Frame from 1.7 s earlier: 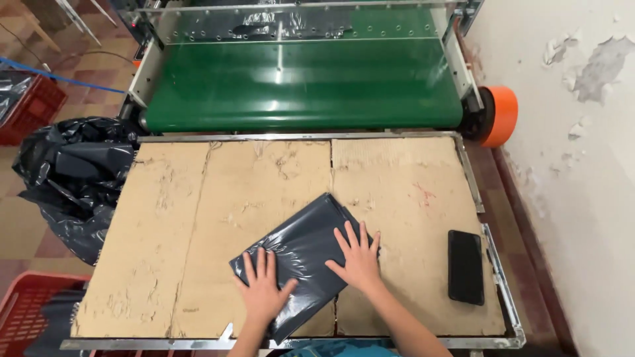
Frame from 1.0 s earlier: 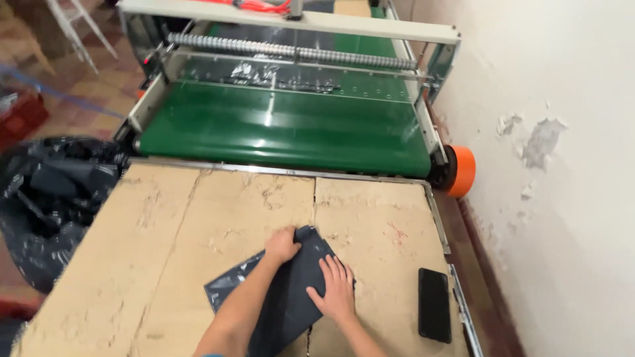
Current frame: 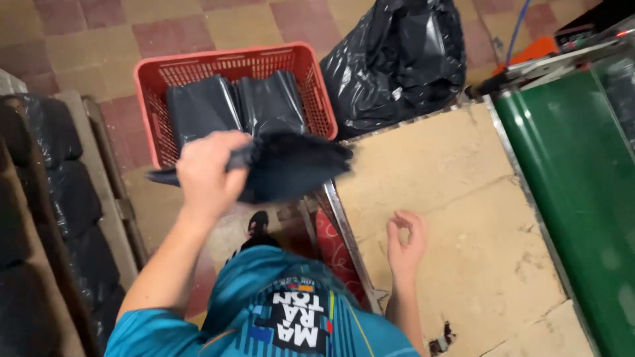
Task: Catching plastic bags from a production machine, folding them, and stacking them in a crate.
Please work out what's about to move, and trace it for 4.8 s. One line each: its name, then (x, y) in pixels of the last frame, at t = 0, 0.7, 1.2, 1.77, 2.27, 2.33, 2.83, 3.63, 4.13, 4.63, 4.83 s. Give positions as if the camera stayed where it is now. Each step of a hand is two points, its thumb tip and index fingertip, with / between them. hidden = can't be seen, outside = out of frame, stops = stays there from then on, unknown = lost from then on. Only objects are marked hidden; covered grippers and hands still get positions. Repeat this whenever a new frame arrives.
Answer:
black plastic bag: (273, 169) (280, 96) (274, 118) (268, 103) (279, 101) stops
left hand: (252, 156)/(256, 142) (254, 78)/(253, 77) (246, 89)/(241, 92) (305, 116)/(299, 94) (289, 122)/(287, 116) (287, 132)/(285, 126) (328, 226)/(327, 226) (401, 279)/(402, 275) (431, 240)/(437, 220) (428, 242)/(438, 221) (430, 245)/(436, 222)
right hand: (395, 223)/(401, 213) (362, 184)/(373, 174) (362, 179)/(375, 172) (361, 190)/(374, 180) (360, 186)/(374, 176) (361, 186)/(374, 175) (395, 255)/(411, 246) outside outside outside (462, 356)/outside

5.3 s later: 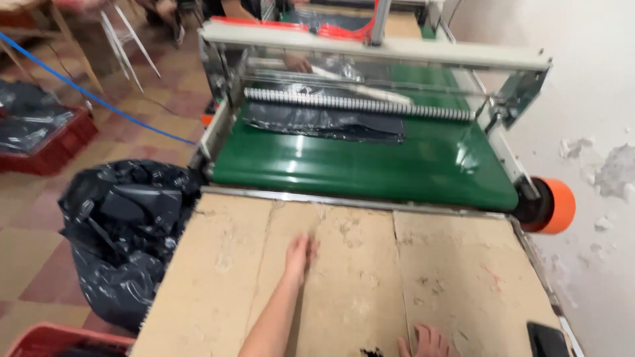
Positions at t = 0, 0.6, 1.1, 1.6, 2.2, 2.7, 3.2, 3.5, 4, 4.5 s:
black plastic bag: (325, 121) (320, 185) (344, 310) outside (323, 291) (328, 294) (342, 283) (354, 264) (345, 267) (337, 293)
left hand: (304, 234)/(308, 241) (289, 224)/(289, 224) outside (40, 350)/(57, 341) outside outside (252, 335)/(231, 314) (322, 290)/(309, 261) (320, 280)/(307, 255) (275, 260)/(271, 236)
right hand: (398, 338)/(415, 328) (404, 339)/(417, 330) (423, 337)/(462, 306) outside outside outside outside/(422, 343) (374, 271)/(376, 257) (402, 222)/(408, 209) (427, 245)/(430, 243)

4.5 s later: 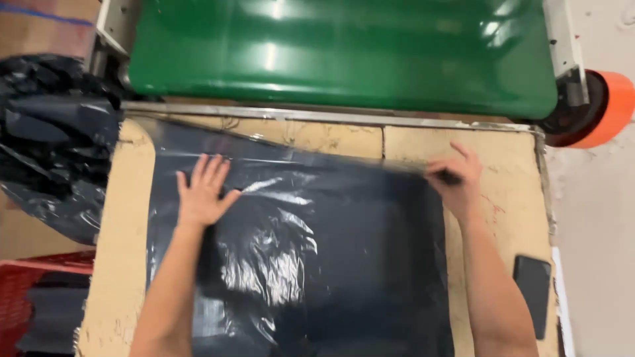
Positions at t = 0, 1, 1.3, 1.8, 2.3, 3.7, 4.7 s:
black plastic bag: (303, 253) (290, 266) (298, 267) (285, 294) (286, 282) (304, 280) (318, 325)
left hand: (237, 192)/(228, 163) (252, 211)/(238, 177) (201, 186)/(195, 167) (131, 277)/(138, 267) (171, 334)/(177, 324) (233, 269)/(213, 235) (294, 286)/(299, 308)
right hand: (424, 174)/(429, 173) (341, 209)/(347, 175) (411, 183)/(405, 168) (471, 268)/(467, 270) (432, 325)/(426, 323) (374, 252)/(401, 228) outside

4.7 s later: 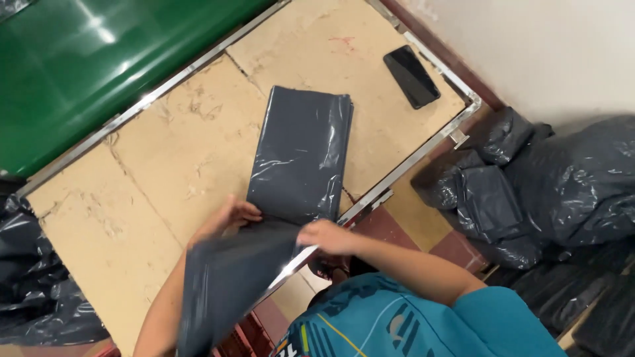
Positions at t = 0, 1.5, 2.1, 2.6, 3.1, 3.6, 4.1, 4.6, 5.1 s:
black plastic bag: (278, 208) (303, 167) (263, 280) outside outside outside outside stops
left hand: (232, 194)/(259, 211) (273, 121)/(268, 117) outside/(229, 353) outside outside outside outside outside (273, 268)/(271, 265)
right hand: (297, 238)/(298, 243) (338, 149)/(346, 128) (270, 223)/(263, 215) outside outside outside outside (209, 276)/(193, 265) (326, 131)/(327, 115)

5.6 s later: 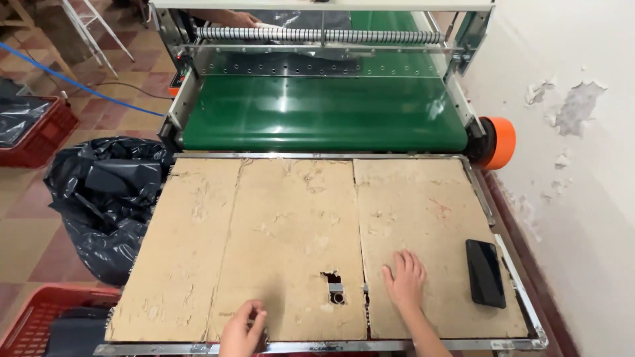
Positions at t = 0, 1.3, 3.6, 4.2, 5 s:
left hand: (262, 314)/(263, 311) (218, 267)/(213, 257) (258, 287)/(246, 289) (281, 296)/(272, 279) (279, 217)/(277, 218)
right hand: (385, 267)/(395, 253) (343, 250)/(359, 232) outside outside (345, 269)/(346, 265)

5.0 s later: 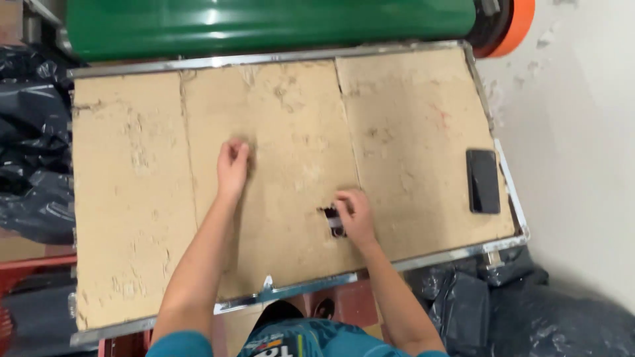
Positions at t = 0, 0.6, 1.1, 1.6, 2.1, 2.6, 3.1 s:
black plastic bag: hidden (218, 30) (227, 122) (267, 271) (235, 135) (239, 146) (244, 171)
left hand: (244, 144)/(242, 146) (179, 69)/(196, 71) (131, 254)/(140, 241) outside (115, 208)/(79, 194) (124, 256)/(122, 266) (129, 300)/(117, 308)
right hand: (335, 199)/(336, 195) (346, 194)/(346, 190) (370, 178)/(404, 143) (437, 312)/(441, 311) (372, 169)/(392, 157) (389, 199)/(400, 200) (415, 233)/(421, 237)

